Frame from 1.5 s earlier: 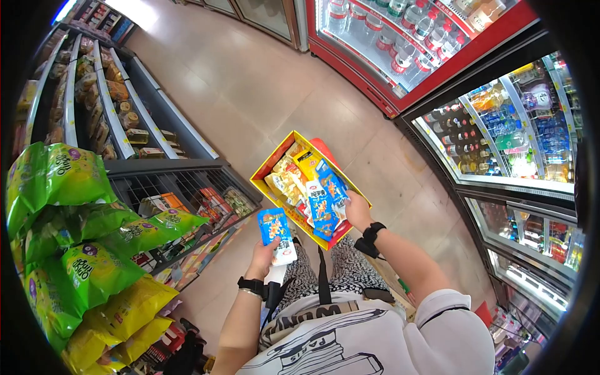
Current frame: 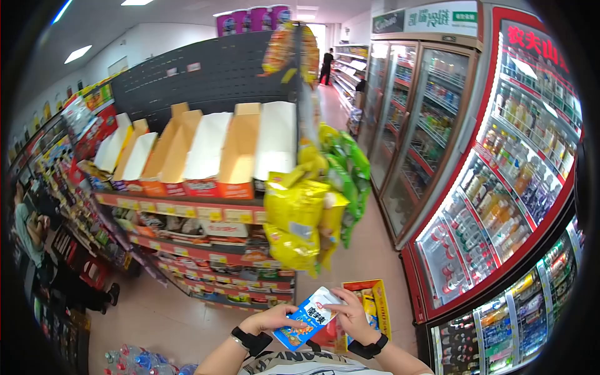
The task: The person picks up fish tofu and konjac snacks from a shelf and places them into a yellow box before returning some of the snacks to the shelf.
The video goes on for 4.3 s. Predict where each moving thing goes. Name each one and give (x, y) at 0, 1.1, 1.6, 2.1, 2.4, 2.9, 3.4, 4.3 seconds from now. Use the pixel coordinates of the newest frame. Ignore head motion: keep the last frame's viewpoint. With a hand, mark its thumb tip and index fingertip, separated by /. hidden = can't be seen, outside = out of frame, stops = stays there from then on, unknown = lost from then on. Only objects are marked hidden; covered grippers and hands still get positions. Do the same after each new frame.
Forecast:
blue konjac snack packet bunch: (300, 328) (154, 314) (119, 266) (75, 198) (66, 169) (60, 145) (68, 144) (67, 138)
blue konjac snack packet bunch: (315, 312) (155, 294) (135, 258) (109, 211) (84, 162) (67, 143) (85, 159) (66, 166)
left hand: (305, 326)/(307, 322) (155, 308)/(158, 309) (120, 268)/(122, 266) (72, 199)/(62, 185) (64, 175)/(60, 163) (58, 151)/(56, 140) (69, 149)/(68, 138) (66, 149)/(64, 138)
right hand: (339, 311)/(326, 304) (154, 299)/(155, 291) (138, 250)/(140, 245) (118, 210)/(122, 202) (93, 161)/(100, 140) (81, 135)/(83, 131) (93, 156)/(97, 152) (71, 135)/(72, 131)

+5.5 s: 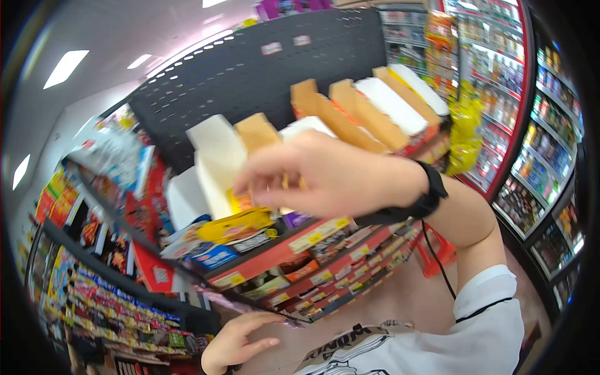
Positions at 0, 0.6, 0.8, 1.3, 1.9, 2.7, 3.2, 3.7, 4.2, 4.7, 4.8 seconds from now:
blue konjac snack packet bunch: hidden hidden hidden (476, 219) (476, 219) (471, 218) (472, 216) (481, 202) (466, 217) (467, 235) (466, 236)
left hand: (279, 342)/(281, 319) (402, 297)/(396, 289) (447, 280)/(441, 271) (475, 246)/(470, 241) (474, 209)/(470, 208) (469, 226)/(464, 228) (473, 219)/(467, 220) (482, 200)/(474, 193) (469, 216)/(466, 217) (471, 234)/(466, 238) (471, 235)/(465, 239)
right hand: (266, 200)/(252, 192) (498, 264)/(493, 261) (515, 267)/(512, 264) (521, 257)/(519, 255) (514, 216)/(512, 216) (472, 229)/(475, 219) (477, 221)/(476, 215) (486, 199)/(484, 202) (471, 205)/(470, 209) (466, 214)/(467, 212) (467, 216)/(468, 214)

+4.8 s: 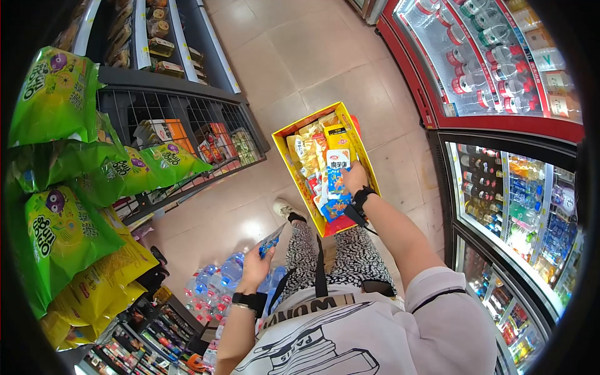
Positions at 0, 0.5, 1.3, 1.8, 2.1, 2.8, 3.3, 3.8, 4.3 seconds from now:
blue konjac snack packet bunch: (270, 242) (274, 236) (277, 236) (296, 246) (277, 266) (202, 351) (185, 342) (112, 322) hidden
blue konjac snack packet bunch: (337, 171) (340, 195) (341, 197) (318, 219) (289, 257) (196, 327) (173, 336) (103, 309) (62, 318)
left hand: (274, 250)/(269, 244) (275, 244)/(271, 239) (279, 244)/(274, 238) (294, 257)/(293, 247) (278, 284)/(275, 273) (207, 363)/(204, 351) (189, 350)/(182, 342) (114, 328)/(108, 318) unknown
right hand: (343, 171)/(351, 167) (354, 192)/(353, 191) (350, 197)/(348, 195) (339, 229)/(334, 215) (294, 274)/(286, 263) (196, 344)/(195, 333) (169, 346)/(172, 340) (99, 311)/(100, 308) (61, 316)/(58, 312)

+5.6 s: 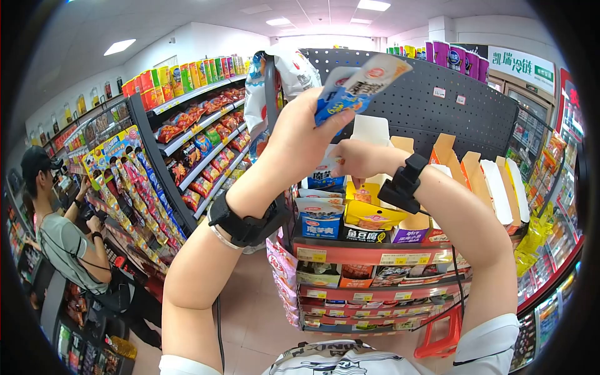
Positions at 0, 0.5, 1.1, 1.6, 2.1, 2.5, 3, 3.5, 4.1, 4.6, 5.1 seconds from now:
blue konjac snack packet bunch: (356, 91) (364, 114) (355, 123) (325, 164) (325, 185) (325, 185) hidden hidden hidden hidden hidden
blue konjac snack packet bunch: (324, 169) (319, 191) hidden hidden hidden hidden hidden hidden hidden hidden hidden
left hand: (349, 117)/(346, 104) (353, 138)/(354, 129) (348, 156)/(335, 111) (302, 215)/(312, 184) (301, 221)/(307, 203) (330, 320)/(339, 308) (385, 346)/(383, 334) (410, 355)/(406, 351) (436, 330)/(435, 329) (469, 324)/(465, 325) (475, 334)/(471, 334)
right hand: (336, 174)/(335, 169) (379, 172)/(360, 146) (370, 117)/(368, 113) (331, 161)/(329, 145) (337, 177)/(339, 170) (455, 295)/(450, 280) (476, 372)/(477, 367) outside (509, 358)/(509, 357) (516, 326)/(514, 326) (489, 327)/(487, 322)

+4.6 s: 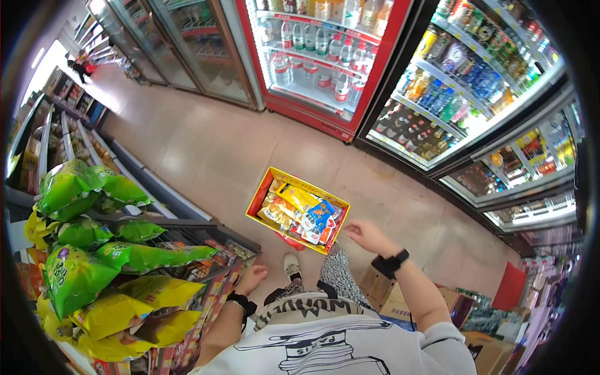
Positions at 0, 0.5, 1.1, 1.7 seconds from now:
left hand: (267, 273)/(266, 270) (288, 276)/(286, 274) (296, 274)/(295, 272) (296, 270)/(294, 267)
right hand: (346, 236)/(344, 230) (317, 217)/(308, 212) (311, 224)/(303, 220) (317, 220)/(313, 215)

